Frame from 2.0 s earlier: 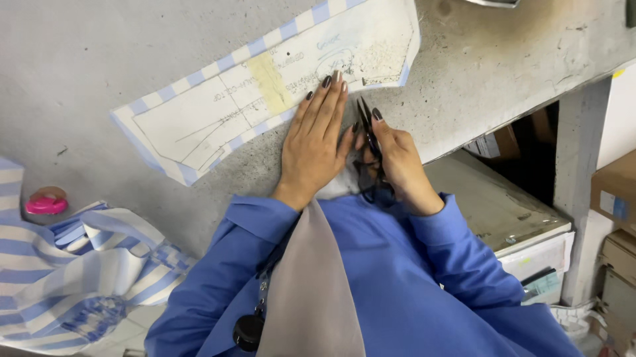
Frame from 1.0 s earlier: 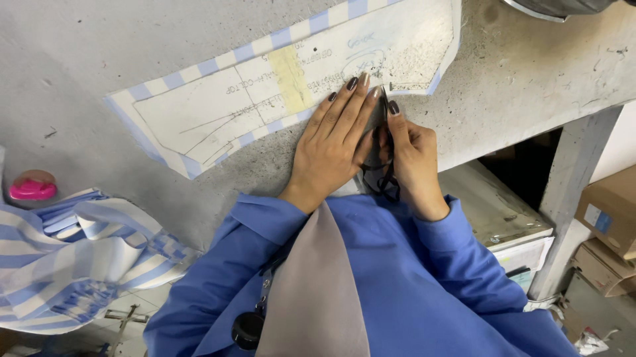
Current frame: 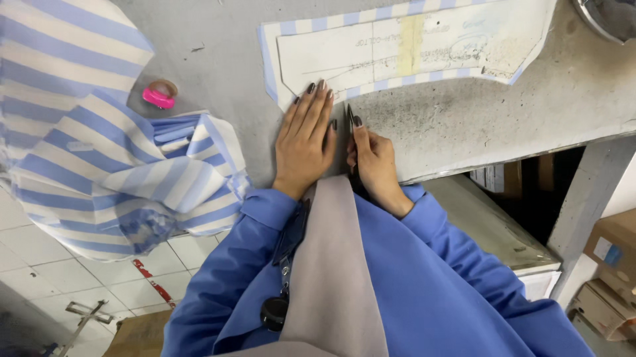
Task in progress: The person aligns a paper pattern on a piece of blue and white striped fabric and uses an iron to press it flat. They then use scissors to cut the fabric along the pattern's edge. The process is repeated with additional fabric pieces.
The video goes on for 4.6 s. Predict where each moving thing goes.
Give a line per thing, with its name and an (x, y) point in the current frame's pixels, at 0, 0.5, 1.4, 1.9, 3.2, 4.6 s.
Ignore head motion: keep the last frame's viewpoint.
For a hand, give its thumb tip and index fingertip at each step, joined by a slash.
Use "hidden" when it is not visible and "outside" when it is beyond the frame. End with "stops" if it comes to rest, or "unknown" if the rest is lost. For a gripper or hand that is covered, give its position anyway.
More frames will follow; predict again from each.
black thread snips: (353, 134) (346, 132) (347, 125) (352, 127) (373, 150) (373, 150)
steam iron with hose: (608, 15) (608, 15) (608, 15) (608, 15) (608, 15) (516, 71)
blue and white striped fabric piece: (402, 10) (391, 8) (379, 9) (396, 7) (415, 13) (411, 18)
left hand: (332, 127)/(333, 97) (330, 124)/(333, 96) (330, 121)/(335, 97) (329, 123)/(336, 99) (443, 78)/(438, 81) (418, 92)/(406, 84)
right hand: (359, 129)/(350, 158) (350, 117)/(341, 150) (352, 114)/(343, 146) (356, 119)/(348, 150) (496, 67)/(492, 60) (489, 125)/(534, 96)

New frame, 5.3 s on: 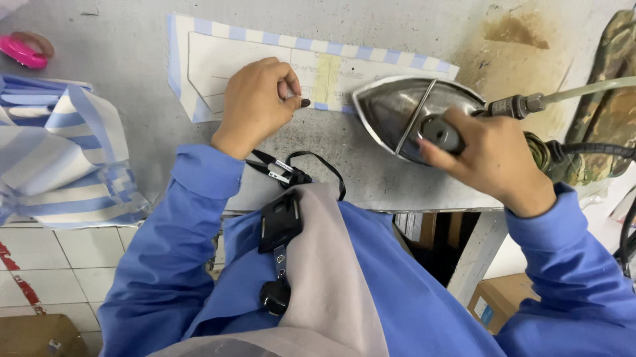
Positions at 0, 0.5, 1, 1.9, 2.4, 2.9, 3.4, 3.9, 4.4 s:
white paper pattern with yellow tape: (324, 79) (320, 76) (315, 76) (312, 75) (311, 73) (207, 81) (320, 82) (314, 79) (342, 31)
steam iron with hose: (437, 124) (392, 128) (398, 120) (367, 124) (349, 120) (314, 84) (464, 111) (536, 95) (536, 95)
blue and white striped fabric piece: (323, 47) (317, 50) (309, 49) (303, 52) (302, 51) (192, 42) (311, 53) (290, 57) (248, 82)
left hand: (299, 106)/(296, 105) (278, 114)/(275, 105) (273, 106)/(269, 112) (256, 108)/(256, 113) (239, 104)/(239, 105) (170, 122)/(175, 97) (255, 111)/(196, 53) (212, 149)/(203, 120) (205, 152)/(198, 130)
right hand: (420, 152)/(449, 141) (346, 167)/(383, 141) (369, 151)/(402, 130) (326, 161)/(358, 136) (296, 162)/(330, 134) (241, 114)/(285, 89) (463, 105)/(479, 110) (342, 102)/(355, 74) (373, 60)/(393, 40)

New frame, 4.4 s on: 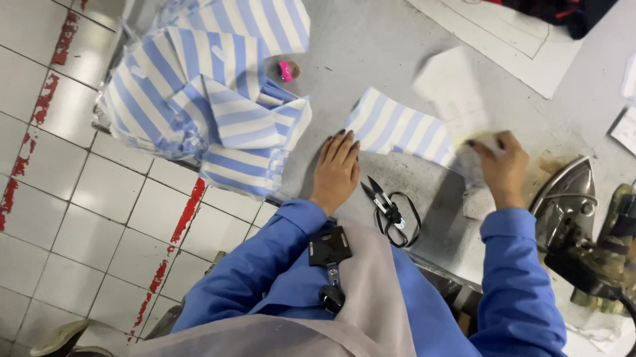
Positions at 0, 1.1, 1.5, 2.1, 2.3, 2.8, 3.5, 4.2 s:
white paper pattern with yellow tape: (467, 129) (400, 211) stops
blue and white striped fabric piece: (412, 132) (476, 136) stops
blue and white striped fabric piece: (234, 114) (328, 114) (376, 139) (405, 146) (411, 147) (434, 175) (453, 180) (461, 197)
left hand: (357, 163)/(361, 149) (323, 145)/(327, 115) (368, 159)/(387, 138) (351, 156)/(373, 130) (338, 147)/(351, 122) (368, 172)/(364, 142) (373, 167)/(358, 131) (385, 182)/(368, 139)
right hand: (477, 153)/(494, 145) (370, 190)/(371, 142) (402, 207)/(386, 158) (442, 175)/(440, 163) (489, 187)/(488, 169) (553, 214)/(544, 201) (576, 231)/(574, 219) (596, 241)/(591, 230)

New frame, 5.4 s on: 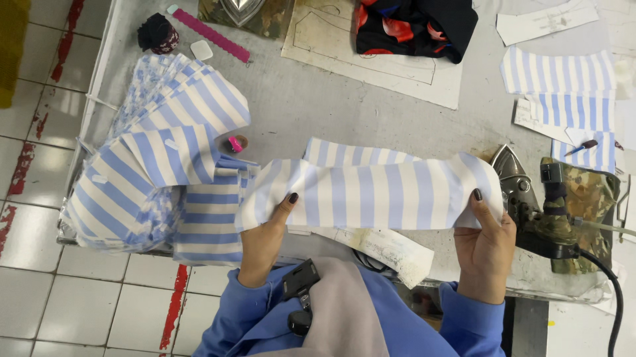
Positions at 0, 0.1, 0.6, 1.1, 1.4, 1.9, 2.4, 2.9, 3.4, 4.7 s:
blue and white striped fabric piece: (368, 156) (368, 156) (368, 156) (368, 156) (368, 156) (405, 148) (303, 204) (226, 248) (184, 240) (216, 211)
blue and white striped fabric piece: (370, 195) (369, 195) (379, 190) (380, 240) (384, 182) (382, 166) (334, 217) (282, 233) (204, 237) (216, 209)
left hand: (300, 198)/(285, 186) (296, 197)/(282, 185) (277, 183)/(230, 164) (292, 226)/(296, 220) (312, 163)/(310, 172) (323, 168)/(324, 152) (333, 233)/(320, 200) (248, 245)/(272, 225) (207, 243)/(208, 238) (118, 218)/(105, 212)
right hand: (481, 201)/(478, 194) (478, 200)/(476, 192) (490, 214)/(518, 191) (463, 259)/(456, 241) (463, 197)/(461, 214) (407, 173)/(411, 152) (342, 221)/(359, 218) (289, 233)/(284, 231) (240, 208)/(228, 183) (233, 155)/(229, 139)

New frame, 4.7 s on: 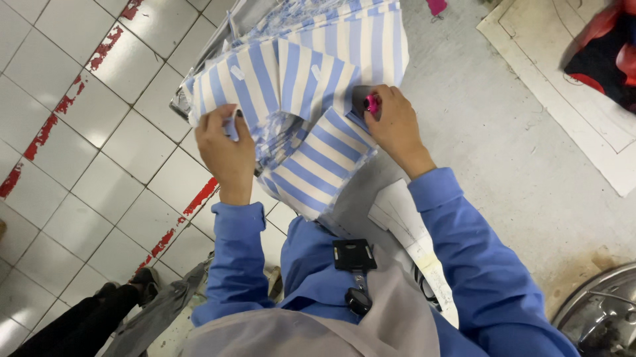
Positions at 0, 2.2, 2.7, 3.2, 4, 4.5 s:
white paper pattern with yellow tape: (425, 260) (425, 260) (425, 260) (425, 260) (454, 296) (417, 260)
blue and white striped fabric piece: (268, 79) (404, 201) (400, 212) (392, 205) (430, 215) (501, 218)
left hand: (241, 126)/(234, 115) (452, 243)/(463, 218) (437, 255)/(444, 221) (407, 242)/(412, 212) (454, 256)/(476, 214) (474, 202)/(488, 196)

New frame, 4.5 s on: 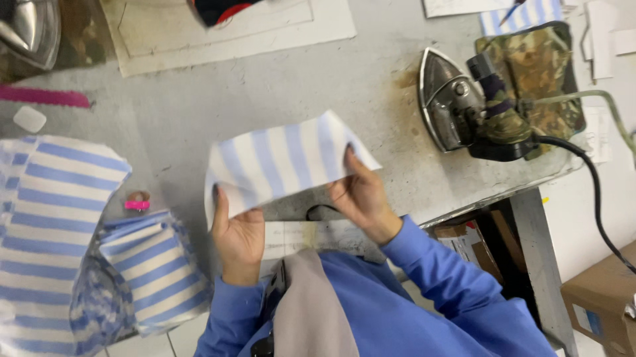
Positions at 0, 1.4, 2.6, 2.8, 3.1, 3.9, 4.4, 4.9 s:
white paper pattern with yellow tape: (310, 236) (310, 236) (310, 236) (310, 236) (310, 236) (313, 235) (322, 179) (303, 157)
blue and white striped fabric piece: (283, 161) (293, 158) (292, 158) (292, 157) (290, 160) (280, 146) stops
left hand: (219, 196)/(225, 179) (208, 172)/(206, 172) (271, 203)/(265, 180) (268, 202)/(267, 185) (249, 199)/(246, 182) (231, 245)/(219, 240) (225, 202)/(223, 225) (216, 173)/(215, 195)
right hand: (349, 154)/(335, 149) (366, 161)/(369, 136) (320, 179)/(324, 151) (368, 160)/(384, 137) (311, 176)/(309, 146) (385, 229)/(393, 217) (399, 158)/(402, 157) (376, 138)/(383, 139)

